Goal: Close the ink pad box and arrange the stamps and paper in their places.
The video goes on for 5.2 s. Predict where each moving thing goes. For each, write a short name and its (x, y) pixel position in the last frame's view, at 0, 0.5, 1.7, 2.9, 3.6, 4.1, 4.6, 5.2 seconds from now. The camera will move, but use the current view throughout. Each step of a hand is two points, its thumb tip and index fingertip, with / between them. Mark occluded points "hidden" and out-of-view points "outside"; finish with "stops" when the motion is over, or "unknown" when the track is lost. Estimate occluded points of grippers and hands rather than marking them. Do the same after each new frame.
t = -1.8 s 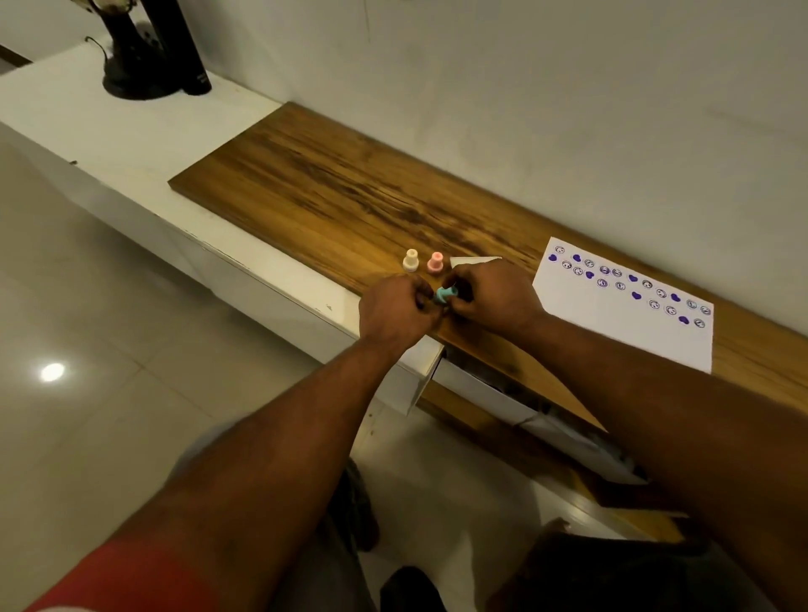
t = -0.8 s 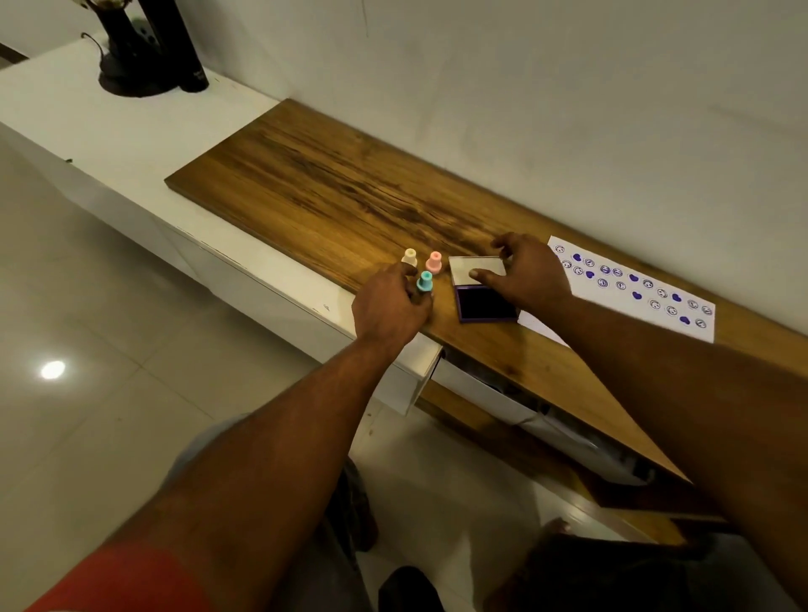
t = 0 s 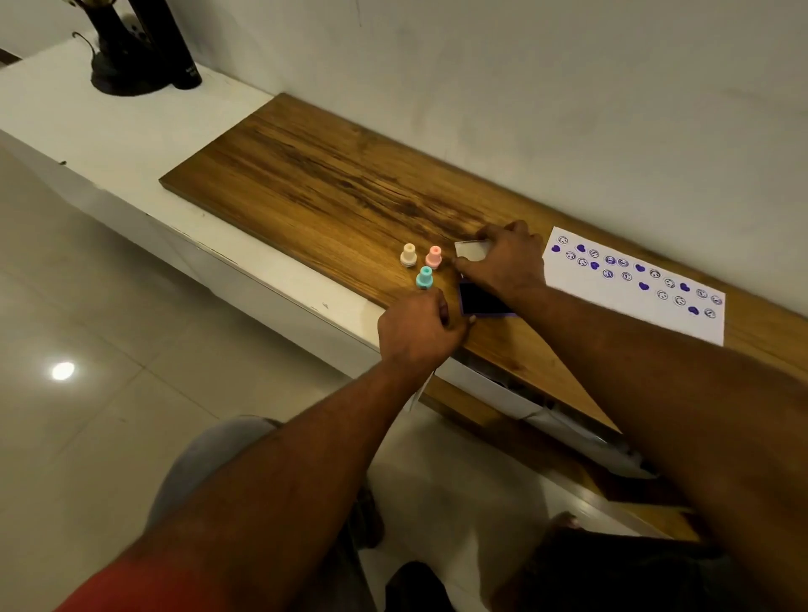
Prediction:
ink pad box with white lid: (482, 285) (485, 295) (472, 292) (467, 289) (477, 296) (508, 239) (516, 223) (513, 224)
left hand: (471, 312)/(443, 322) (470, 314)/(444, 317) (464, 316)/(444, 302) (459, 320)/(442, 312) (481, 326)/(453, 284) (503, 315)/(464, 269) (515, 317)/(480, 272) (513, 309)/(478, 267)
right hand: (451, 259)/(480, 238) (468, 281)/(501, 277) (454, 302)/(491, 284) (447, 305)/(483, 276) (457, 317)/(486, 272) (487, 262)/(515, 219) (495, 247)/(524, 200) (494, 251)/(526, 194)

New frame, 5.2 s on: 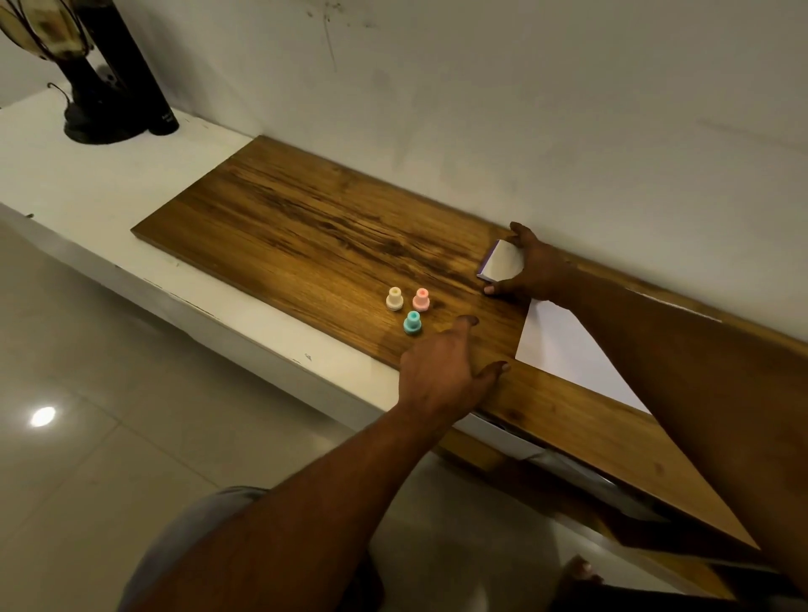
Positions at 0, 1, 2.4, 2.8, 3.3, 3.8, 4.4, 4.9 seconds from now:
teal stamp: (413, 323) (413, 323) (413, 323) (413, 323) (413, 315) (457, 260) stops
pink stamp: (422, 299) (436, 257) (473, 230) stops
cream stamp: (394, 299) (394, 299) (462, 245) stops
left hand: (508, 355)/(467, 309) (385, 302)/(376, 284) (397, 309)/(391, 275) stops
right hand: (483, 289)/(512, 228) (431, 257)/(437, 250) (463, 244)/(474, 250) (468, 234)/(475, 226) (409, 318)/(414, 306) (447, 266)/(468, 261) (481, 285)/(516, 244) (477, 286)/(508, 243)

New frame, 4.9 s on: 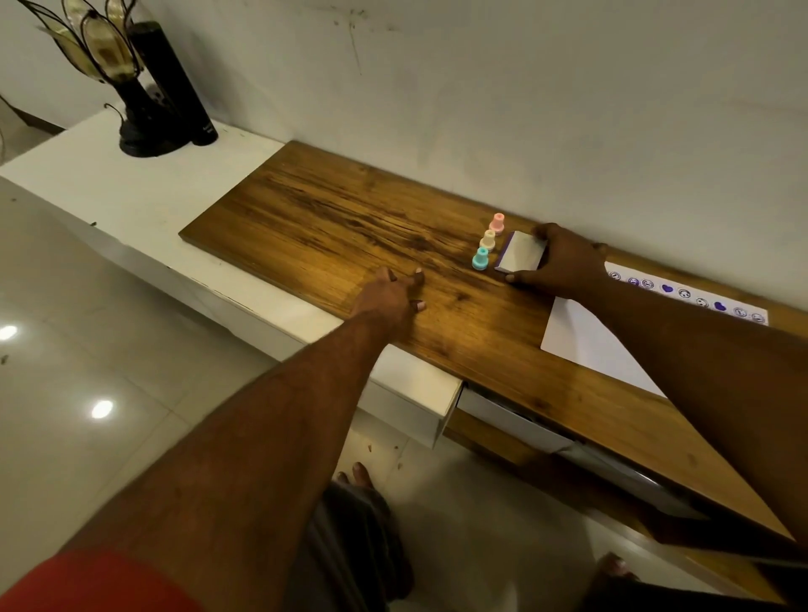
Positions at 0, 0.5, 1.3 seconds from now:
ink pad box with white lid: (521, 254) (525, 254) (538, 257)
left hand: (418, 303)/(418, 269) (422, 301)/(419, 270) (571, 395)/(561, 346)
right hand: (501, 278)/(533, 235) (512, 262)/(545, 223) (711, 364)/(727, 337)

